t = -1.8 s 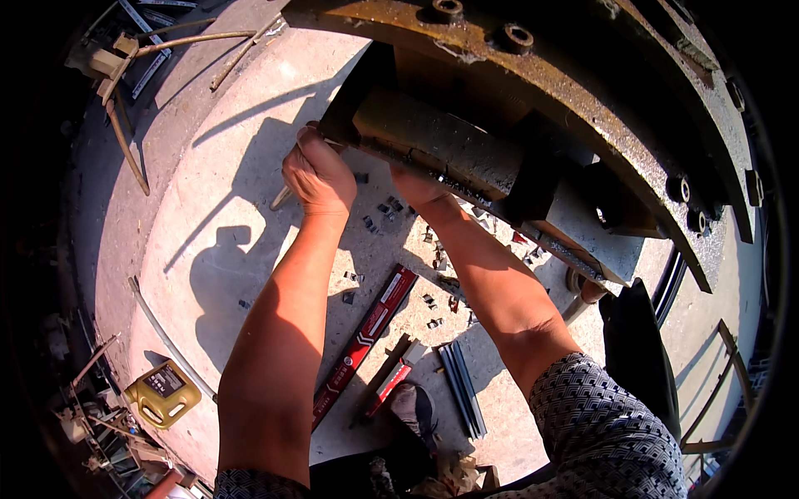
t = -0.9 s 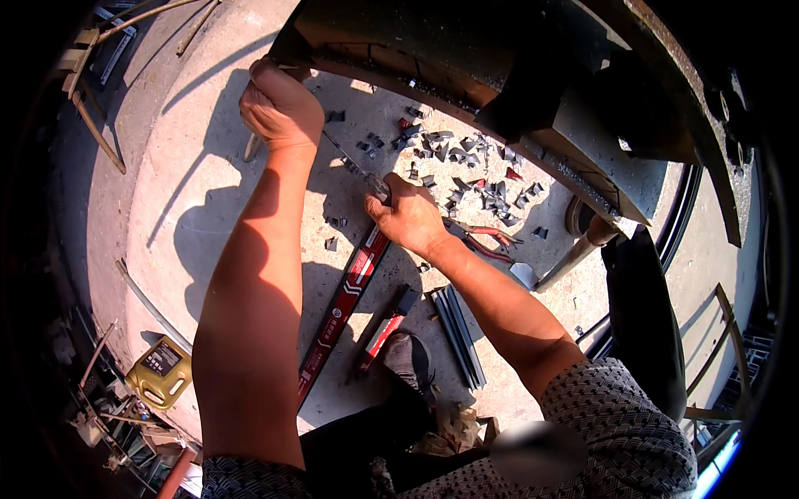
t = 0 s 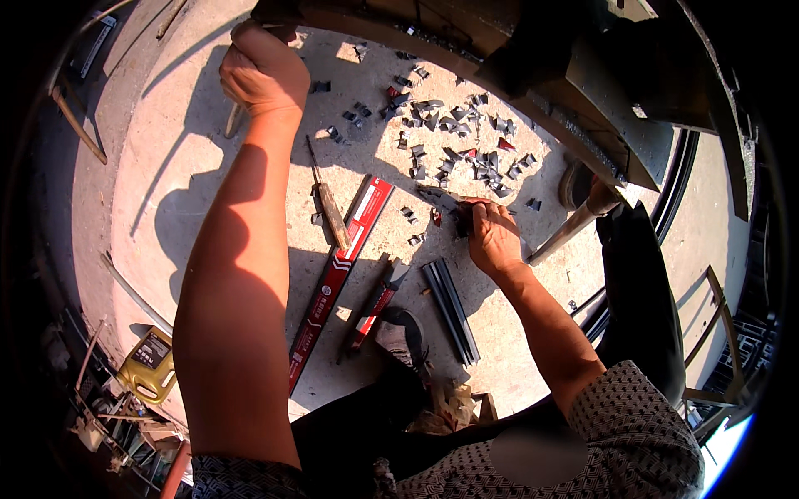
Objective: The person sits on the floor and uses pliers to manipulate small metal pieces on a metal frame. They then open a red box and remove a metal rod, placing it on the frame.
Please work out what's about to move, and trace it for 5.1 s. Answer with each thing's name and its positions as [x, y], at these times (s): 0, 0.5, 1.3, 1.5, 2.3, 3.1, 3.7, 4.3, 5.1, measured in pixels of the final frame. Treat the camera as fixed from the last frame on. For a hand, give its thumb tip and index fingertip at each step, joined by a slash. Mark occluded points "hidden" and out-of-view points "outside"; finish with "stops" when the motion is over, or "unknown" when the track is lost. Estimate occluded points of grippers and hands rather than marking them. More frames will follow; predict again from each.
red-handled pliers: [454, 206] [462, 191] [415, 84] hidden hidden hidden hidden hidden hidden
left hand: [249, 26]/[285, 27] [251, 33]/[282, 39] [244, 36]/[278, 46] [241, 39]/[273, 42] [244, 36]/[278, 42] [407, 87]/[398, 66] [385, 70]/[383, 63] [433, 86]/[397, 33] [470, 64]/[438, 40]
right hand: [478, 228]/[476, 212] [470, 219]/[474, 207] [446, 103]/[425, 83] [460, 90]/[437, 66] [501, 54]/[459, 38] [468, 73]/[435, 55] [438, 78]/[429, 61] [432, 76]/[424, 59] [425, 79]/[419, 62]

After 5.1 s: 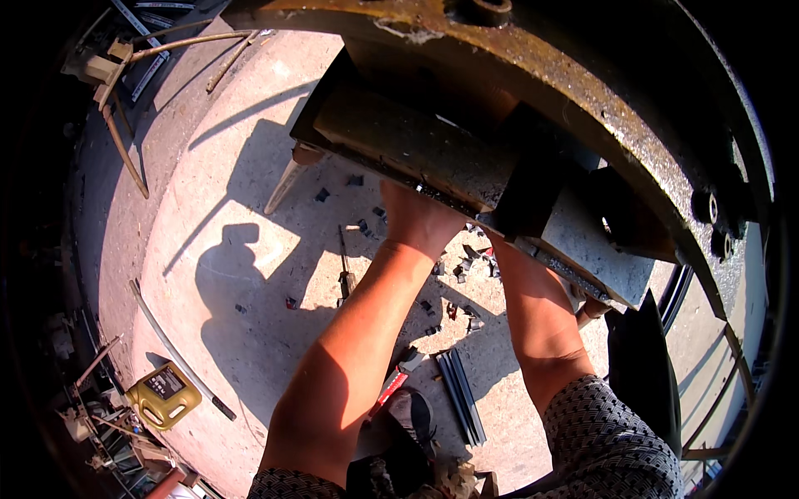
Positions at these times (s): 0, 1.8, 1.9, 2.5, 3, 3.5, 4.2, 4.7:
red-handled pliers: hidden hidden hidden [481, 248] [497, 342] [505, 371] [511, 368] [510, 380]
wide aluminium profile with red film: [459, 395] [459, 395] [459, 395] [459, 395] [459, 395] [459, 395] [459, 395] [458, 375]
short narrow red and grey profile offcut: [395, 382] [395, 382] [395, 382] [395, 382] [395, 382] [391, 377] [381, 366] [371, 355]
left hand: [487, 176]/[460, 149] [466, 171]/[443, 137] [466, 170]/[442, 136] [507, 287]/[489, 256] [372, 361]/[366, 352] [372, 406]/[362, 397] [363, 393]/[359, 396] [345, 392]/[337, 384]
right hand: [450, 180]/[446, 160] [432, 171]/[433, 154] [433, 170]/[434, 154] [463, 285]/[466, 269] [495, 361]/[503, 359] [504, 383]/[514, 383] [512, 379]/[525, 365] [460, 410]/[477, 398]

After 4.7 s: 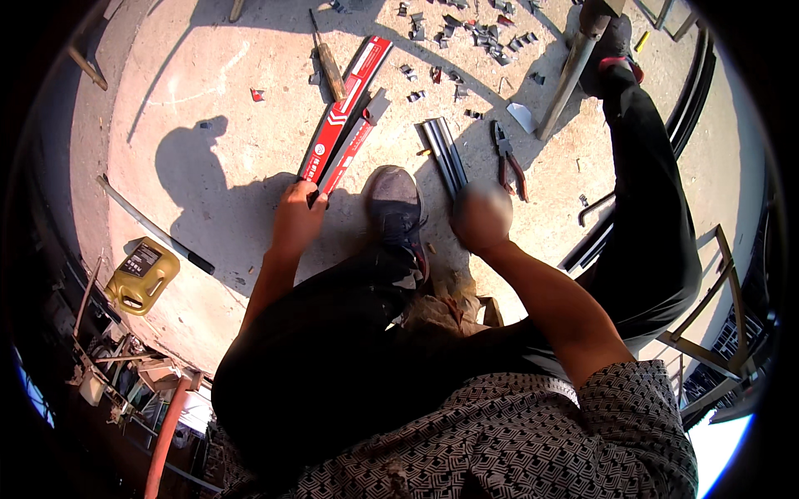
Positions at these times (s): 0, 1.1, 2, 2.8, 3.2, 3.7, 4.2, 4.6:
wide aluminium profile with red film: [448, 168] [471, 141] outside outside outside outside [486, 16] outside
short narrow red and grey profile offcut: [350, 147] [385, 192] stops
lit cigarette: hidden hidden [558, 224] [512, 182] [484, 161] [686, 414] outside outside
right hand: [454, 216]/[471, 202] [482, 184]/[476, 171] [586, 132]/[570, 98] [565, 90]/[549, 44] [551, 88]/[518, 20] [528, 85]/[496, 36] [477, 113]/[451, 66] [504, 121]/[467, 46]

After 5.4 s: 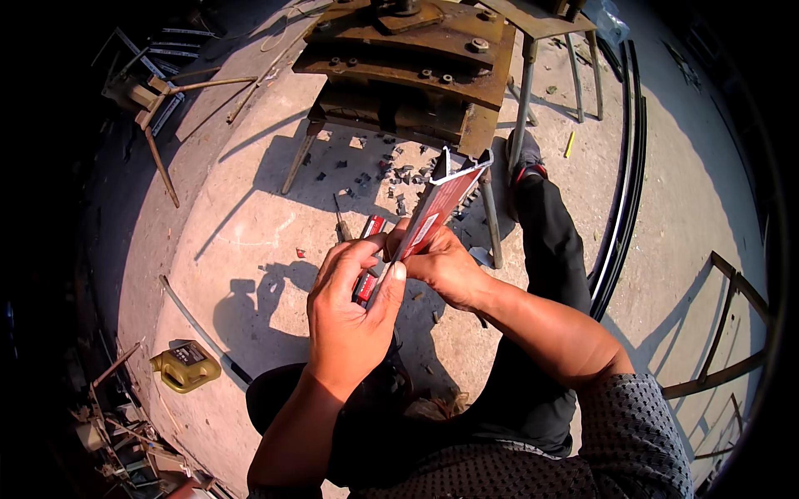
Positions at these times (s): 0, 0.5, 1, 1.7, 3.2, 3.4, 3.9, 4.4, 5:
wide aluminium profile with red film: [422, 225] [430, 223] [398, 212] [410, 213] [436, 230] [432, 231] [418, 234] [403, 231] [418, 237]
left hand: [398, 271]/[381, 241] [401, 267]/[394, 264] [378, 258]/[372, 250] [414, 266]/[403, 266] [425, 282]/[405, 287] [423, 283]/[403, 278] [414, 279]/[400, 276] [410, 259]/[404, 263] [420, 270]/[405, 274]
right hand: [395, 269]/[379, 251] [384, 275]/[377, 265] [390, 255]/[381, 231] [427, 190]/[441, 154] [479, 164]/[488, 160] [471, 168]/[479, 163] [450, 188]/[456, 182] [417, 195]/[432, 188] [443, 174]/[454, 165]

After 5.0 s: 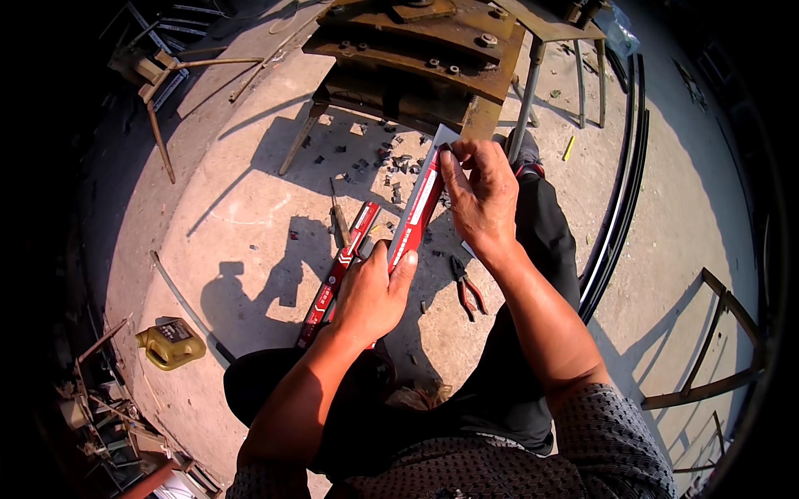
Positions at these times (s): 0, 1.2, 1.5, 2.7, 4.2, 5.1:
wide aluminium profile with red film: [413, 221] [334, 188] [330, 182] [325, 176] [337, 184] [351, 195]
left hand: [412, 254]/[397, 258] [343, 194]/[335, 201] [331, 193]/[317, 196] [328, 184]/[327, 188] [343, 187]/[344, 196] [361, 184]/[364, 200]
right hand: [442, 161]/[453, 153] [386, 269]/[377, 254] [386, 271]/[375, 259] [385, 288]/[374, 274] [389, 293]/[374, 275] [388, 303]/[370, 283]

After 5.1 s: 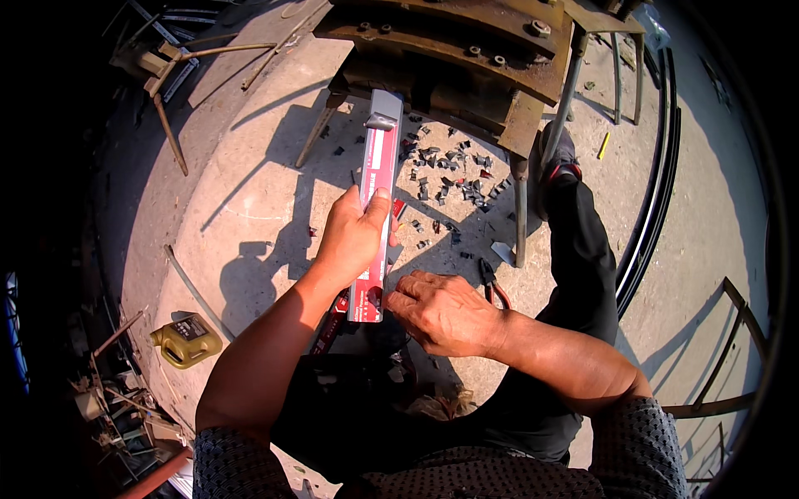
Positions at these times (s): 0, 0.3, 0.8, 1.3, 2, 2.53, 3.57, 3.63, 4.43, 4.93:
wide aluminium profile with red film: [376, 200] [369, 195] [372, 196] [385, 200] [405, 205] [391, 205] [367, 201] [366, 203] [341, 192] [330, 191]
left hand: [387, 188]/[390, 205] [382, 190]/[381, 206] [383, 188]/[382, 205] [393, 195]/[392, 202] [411, 198]/[412, 199] [399, 197]/[401, 205] [371, 216]/[379, 248] [369, 214]/[375, 247] [340, 201]/[339, 237] [328, 193]/[324, 236]
right hand: [416, 322]/[397, 301] [412, 321]/[399, 304] [407, 312]/[401, 292] [376, 168]/[414, 171] [374, 154]/[397, 144] [365, 150]/[394, 141] [350, 139]/[376, 142] [351, 138]/[377, 142] [352, 119]/[357, 135] [350, 117]/[355, 136]

